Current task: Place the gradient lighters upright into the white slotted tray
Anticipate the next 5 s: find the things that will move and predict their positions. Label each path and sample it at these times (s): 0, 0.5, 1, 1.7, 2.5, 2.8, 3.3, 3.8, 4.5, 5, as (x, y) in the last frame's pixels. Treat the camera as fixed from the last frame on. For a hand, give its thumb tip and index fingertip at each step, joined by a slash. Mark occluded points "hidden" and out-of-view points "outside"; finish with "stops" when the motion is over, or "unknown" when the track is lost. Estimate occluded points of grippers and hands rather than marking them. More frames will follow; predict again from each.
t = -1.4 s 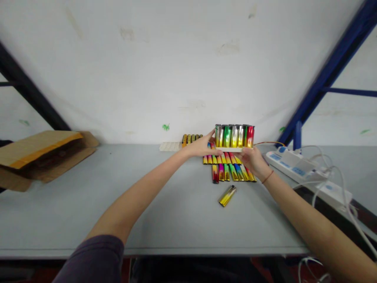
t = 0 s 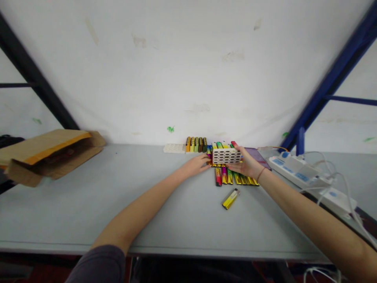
white slotted tray: (227, 156) (227, 156) (226, 159) (226, 163) (226, 163) (223, 161) (224, 163) (225, 158) (235, 154) (217, 157)
batch of gradient lighters: (224, 146) (225, 147) (228, 156) stops
left hand: (211, 166)/(213, 162) (210, 166)/(213, 162) (211, 166)/(212, 164) (209, 166)/(211, 163) (210, 166)/(212, 163) (210, 166)/(212, 163) (210, 166)/(212, 163) (211, 166)/(213, 163) (208, 164)/(211, 162) (205, 153)/(208, 156)
right hand: (234, 147)/(232, 154) (237, 147)/(229, 157) (236, 148)/(232, 155) (249, 147)/(252, 153) (233, 134)/(233, 141) (223, 161)/(226, 160) (225, 156)/(225, 160) (228, 150)/(229, 157) (241, 144)/(242, 154) (227, 162)/(223, 158)

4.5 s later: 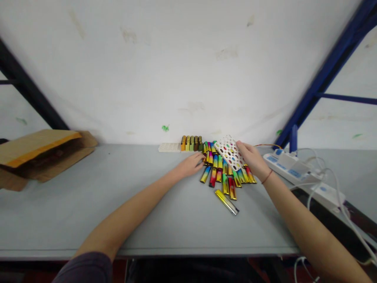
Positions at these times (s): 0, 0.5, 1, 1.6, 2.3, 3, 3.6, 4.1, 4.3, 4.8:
white slotted tray: (230, 153) (212, 156) (178, 151) (146, 147) stops
gold and silver lighter: (227, 202) (227, 202) (227, 202) (224, 201) (232, 159) hidden hidden hidden hidden hidden
left hand: (203, 163)/(207, 161) (200, 152)/(204, 155) unknown
right hand: (235, 142)/(236, 152) (222, 160)/(218, 157) (212, 173)/(217, 180) (219, 201)/(224, 197) (232, 160)/(236, 162) (188, 208)/(195, 208) (190, 208)/(197, 209) (190, 208)/(197, 209) (190, 208)/(196, 209) (204, 180)/(208, 182)

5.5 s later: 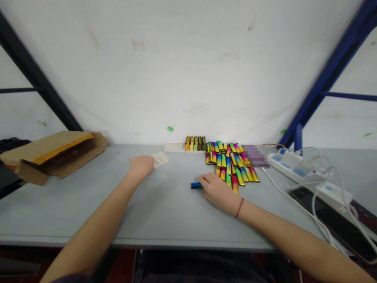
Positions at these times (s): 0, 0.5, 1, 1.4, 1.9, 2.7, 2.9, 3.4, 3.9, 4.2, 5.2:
white slotted tray: (158, 160) (189, 173) (198, 175) stops
blue gradient lighter: (197, 186) (209, 162) (219, 161) (227, 161) (233, 160) (232, 161) (231, 162) (224, 161) (189, 159) stops
left hand: (150, 167)/(151, 167) (179, 178)/(178, 181) (190, 185)/(194, 164) (192, 183)/(193, 161) (192, 182)/(191, 161) (192, 184)/(192, 163) (192, 184)/(192, 163) (192, 183)/(191, 163) (191, 185)/(190, 166) (191, 185)/(191, 164) (191, 185)/(191, 163)
right hand: (205, 187)/(201, 187) (209, 167)/(210, 172) (213, 161)/(214, 163) (227, 150)/(226, 166) (234, 151)/(231, 162) (232, 152)/(230, 163) (232, 151)/(229, 163) (222, 151)/(222, 162) (191, 155)/(190, 152) (188, 159)/(185, 157) (216, 180)/(215, 182)

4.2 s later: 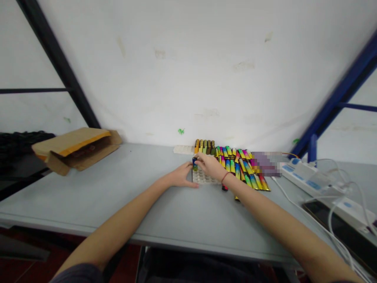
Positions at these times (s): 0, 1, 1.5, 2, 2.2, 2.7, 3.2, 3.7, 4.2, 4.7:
red gradient lighter: (225, 187) (223, 185) (224, 171) (241, 166) (243, 167) (243, 167) (244, 167) (242, 167) (228, 165) (197, 169)
right hand: (197, 162)/(195, 160) (225, 185)/(223, 187) (223, 174)/(218, 173) (241, 152)/(238, 169) (241, 155)/(240, 169) (245, 153)/(241, 168) (244, 156)/(241, 165) (241, 157)/(239, 167) (224, 157)/(226, 167) (199, 165)/(198, 164)

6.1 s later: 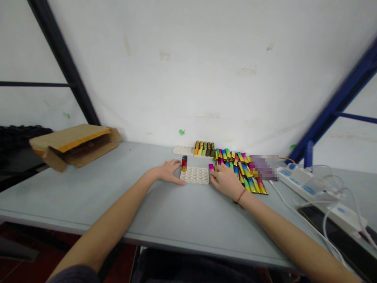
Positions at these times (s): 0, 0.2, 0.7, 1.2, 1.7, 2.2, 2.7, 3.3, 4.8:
white slotted tray: (195, 175) (195, 176) (195, 176) (198, 176) (208, 185) (209, 185) (210, 183) (210, 184) (208, 187)
magenta gradient lighter: (211, 168) (212, 171) (212, 170) (219, 162) (230, 168) (233, 168) (230, 169) (229, 170) (202, 175)
left hand: (184, 185)/(184, 165) (184, 185)/(183, 164) (184, 185)/(183, 165) (188, 186)/(188, 166) (197, 194)/(197, 172) (198, 194)/(199, 172) (200, 193)/(199, 172) (200, 193)/(199, 173) (204, 196)/(202, 173)
right hand: (211, 176)/(213, 179) (212, 176)/(215, 181) (214, 173)/(215, 173) (217, 163)/(219, 170) (233, 156)/(229, 170) (236, 157)/(233, 170) (233, 158)/(231, 171) (231, 161)/(230, 173) (203, 178)/(204, 175)

